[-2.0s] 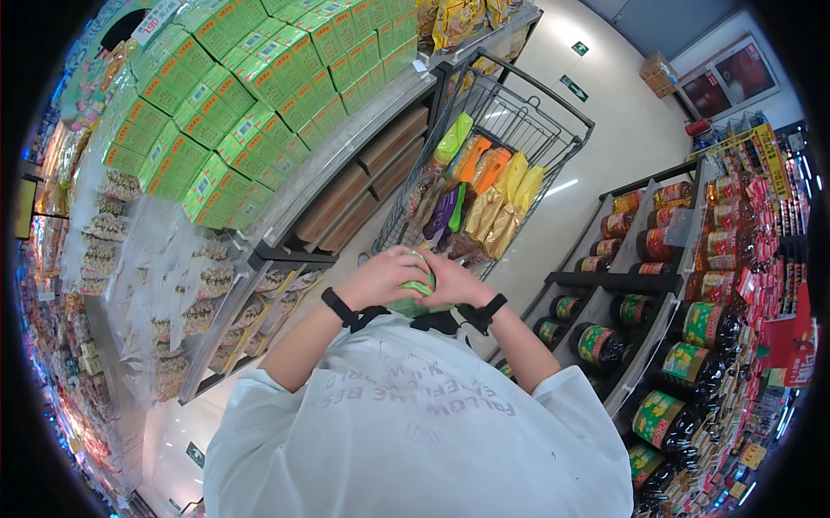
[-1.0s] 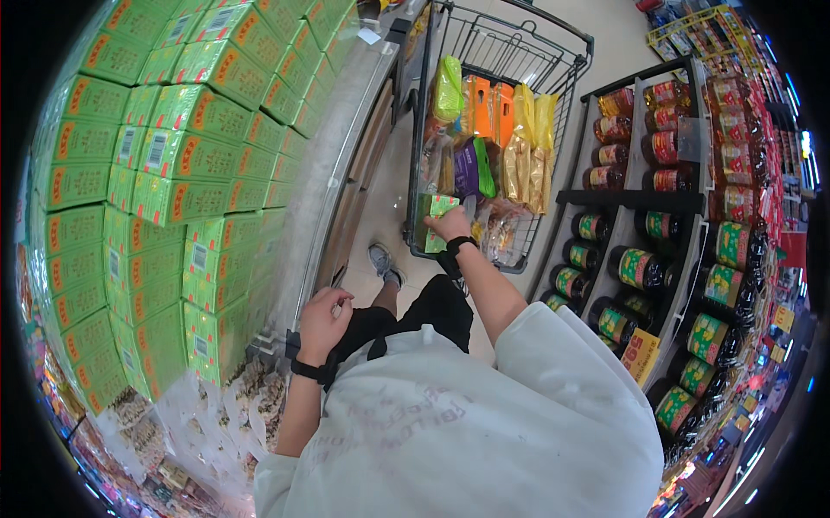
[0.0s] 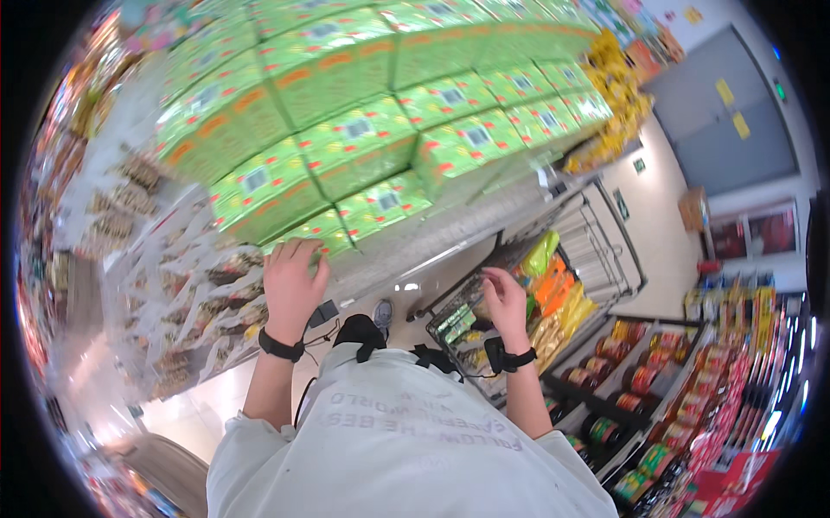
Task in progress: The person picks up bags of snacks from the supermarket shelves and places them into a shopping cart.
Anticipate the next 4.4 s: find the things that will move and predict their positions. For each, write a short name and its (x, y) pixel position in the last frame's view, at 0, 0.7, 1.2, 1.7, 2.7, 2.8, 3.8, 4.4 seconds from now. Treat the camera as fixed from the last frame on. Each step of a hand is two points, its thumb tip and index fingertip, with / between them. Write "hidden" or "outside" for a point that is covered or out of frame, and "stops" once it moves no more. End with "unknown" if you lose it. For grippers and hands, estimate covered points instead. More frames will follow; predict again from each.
metal shopping cart: (545, 285) (545, 285) (545, 285) (545, 285) (545, 285) (545, 285) (550, 287) (555, 298)
green box multipack: (469, 149) (462, 152) (476, 155) (472, 213) (463, 326) (459, 329) (483, 305) (483, 305)
left hand: (321, 263)/(318, 249) (324, 281)/(306, 249) (452, 206)/(446, 147) (460, 234)/(479, 185) (424, 337)/(427, 322) (424, 339)/(426, 325) (446, 326)/(447, 312) (461, 327)/(455, 320)
right hand: (486, 284)/(486, 274) (455, 194)/(439, 137) (457, 195)/(455, 146) (476, 238)/(499, 178) (477, 316)/(480, 322) (471, 317)/(475, 322) (502, 384)/(499, 387) (522, 389)/(517, 387)

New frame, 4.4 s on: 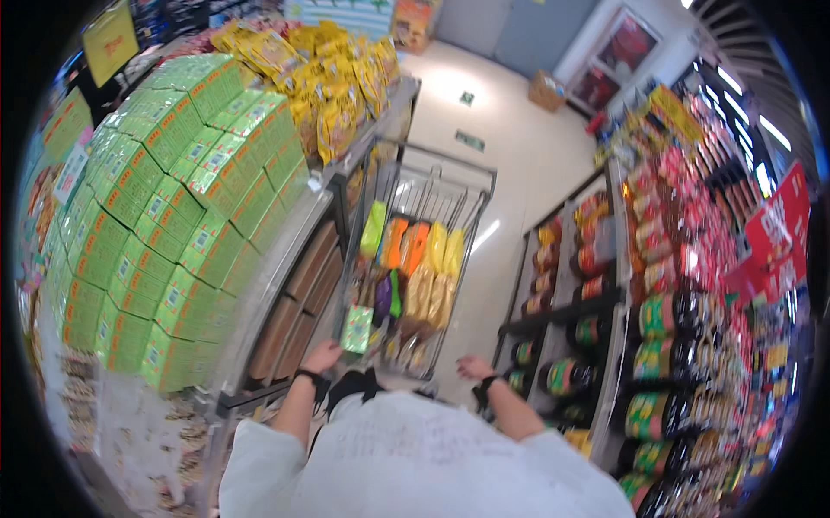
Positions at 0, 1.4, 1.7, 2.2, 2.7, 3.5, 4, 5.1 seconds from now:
metal shopping cart: (415, 265) (421, 227) (425, 204) (437, 171) (451, 149) stops
yellow snack bag: (335, 127) (335, 127) (335, 127) (335, 127) (331, 124) (444, 116) (497, 117) (496, 123)
left hand: (342, 350)/(338, 347) (344, 308)/(342, 310) (371, 268)/(368, 270) (353, 215)/(347, 216) (320, 114)/(312, 108) (435, 87)/(438, 82) (474, 86)/(474, 81) (363, 140)/(354, 138)
right hand: (457, 361)/(455, 362) (461, 271)/(466, 255) (465, 248)/(467, 239) (428, 262)/(428, 257) (443, 230)/(448, 229) (468, 147)/(459, 122) (504, 132)/(501, 130) (457, 67)/(451, 68)

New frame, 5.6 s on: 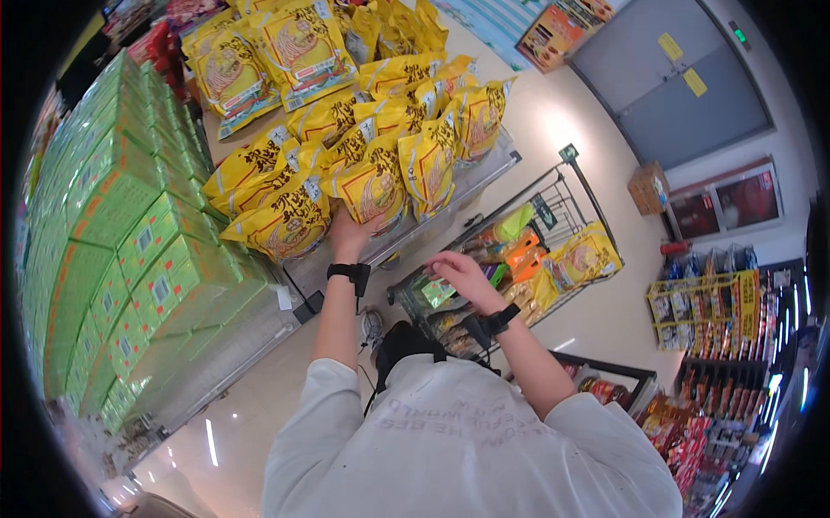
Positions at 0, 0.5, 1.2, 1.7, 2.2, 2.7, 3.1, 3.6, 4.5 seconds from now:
yellow snack bag: (370, 185) (374, 203) (525, 227) (573, 214) (562, 220) (580, 204) stops
yellow snack bag: (429, 166) (429, 166) (429, 166) (429, 166) (429, 166) (429, 166) (431, 160) (498, 173) (591, 243)
left hand: (381, 218)/(357, 203) (371, 244)/(362, 247) (457, 259)/(452, 258) (433, 297)/(428, 287) (429, 315)/(426, 309) (415, 255)/(414, 245) (410, 182)/(391, 178) (456, 198)/(445, 195) (556, 244)/(552, 238)
right hand: (437, 266)/(428, 262) (419, 240)/(419, 221) (527, 254)/(522, 230) (575, 231)/(576, 232) (566, 241)/(569, 243) (563, 331)/(559, 332) (554, 335)/(548, 337) (552, 288)/(549, 285) (584, 257)/(585, 255)

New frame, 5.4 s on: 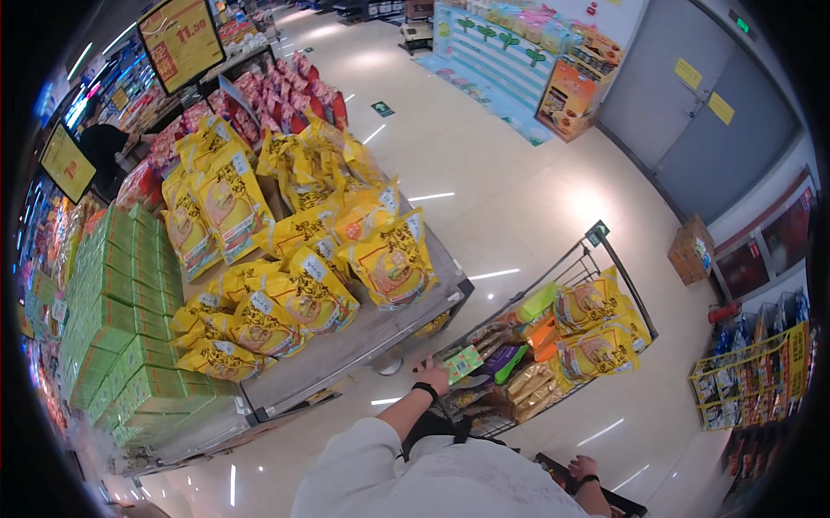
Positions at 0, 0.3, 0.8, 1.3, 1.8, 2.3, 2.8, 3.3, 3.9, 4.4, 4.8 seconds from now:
metal shopping cart: (538, 339) (542, 340) (554, 319) (554, 276) (538, 231) (513, 191) (481, 165) (467, 144) (448, 139) (429, 127) (429, 127)
yellow snack bag: (393, 263) (393, 263) (393, 263) (393, 263) (393, 263) (393, 263) (393, 263) (393, 263) (350, 194) (358, 193) (417, 134)
left hand: (445, 381)/(445, 370) (447, 384)/(449, 364) (446, 387)/(444, 376) (482, 391)/(478, 372) (514, 351)/(504, 332) (504, 302)/(492, 290) (501, 270)/(487, 266) (458, 217)/(449, 222) (379, 195)/(359, 209) (377, 196)/(373, 205) (430, 134)/(430, 139)
right hand: (578, 455)/(577, 454) (570, 453)/(568, 452) (584, 379)/(585, 374) (603, 349)/(597, 346) (594, 328)/(587, 324) (604, 282)/(600, 285) (565, 206)/(563, 213) (532, 194)/(529, 203) (533, 205)/(526, 208) (499, 163)/(496, 169) (455, 112)/(441, 110)

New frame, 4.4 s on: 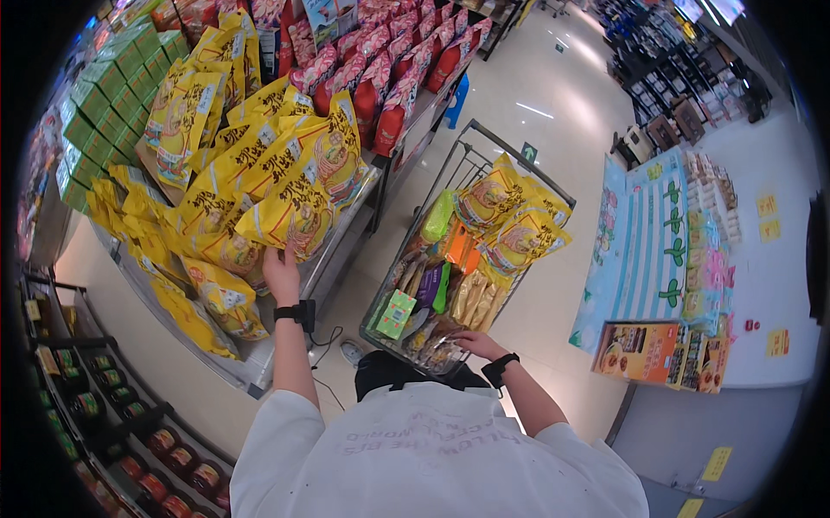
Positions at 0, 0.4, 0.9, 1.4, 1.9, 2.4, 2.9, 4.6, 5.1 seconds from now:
metal shopping cart: (464, 253) (464, 253) (464, 253) (464, 253) (464, 253) (464, 253) (464, 195) (492, 162) (492, 162)
yellow snack bag: (290, 218) (413, 246) (488, 218) (476, 168) (480, 170) (523, 99) stops
pink snack bag: (396, 114) (396, 114) (396, 114) (396, 114) (396, 114) (396, 114) (396, 114) (450, 100) (549, 190)
left hand: (291, 245)/(283, 245) (379, 282)/(373, 284) (433, 264)/(430, 255) (379, 331)/(375, 325) (367, 306)/(365, 299) (360, 251)/(358, 246) (378, 269)/(370, 264) (429, 83)/(422, 91) (541, 150)/(537, 158)
right hand: (456, 341)/(452, 337) (482, 270)/(481, 246) (500, 213)/(495, 209) (501, 167)/(502, 159) (494, 201)/(491, 188) (501, 313)/(497, 308) (544, 212)/(546, 201) (554, 318)/(551, 321) (547, 194)/(557, 181)

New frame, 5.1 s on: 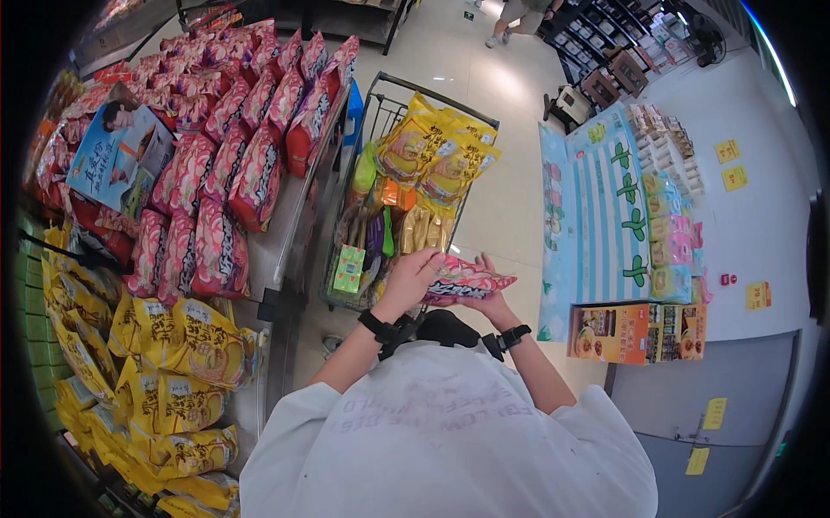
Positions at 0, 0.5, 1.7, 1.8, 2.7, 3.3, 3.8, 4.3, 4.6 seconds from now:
pink snack bag: (464, 280) (460, 182) (455, 160) stops
pink snack bag: (257, 177) (257, 177) (255, 171) (254, 170) (386, 213) (410, 141) stops
left hand: (441, 257)/(438, 261) (452, 156)/(441, 140) (248, 195)/(231, 191) (247, 195)/(234, 191) (352, 191)/(352, 188) (416, 149)/(385, 128) (406, 158)/(392, 151) (316, 130)/(304, 118) (304, 126)/(303, 123)
right hand: (461, 293)/(474, 260) (468, 191)/(472, 183) (376, 190)/(369, 189) (367, 191)/(361, 190) (395, 230)/(390, 208) (425, 161)/(430, 153) (434, 193)/(428, 192) (386, 206)/(380, 198) (407, 209)/(399, 209)

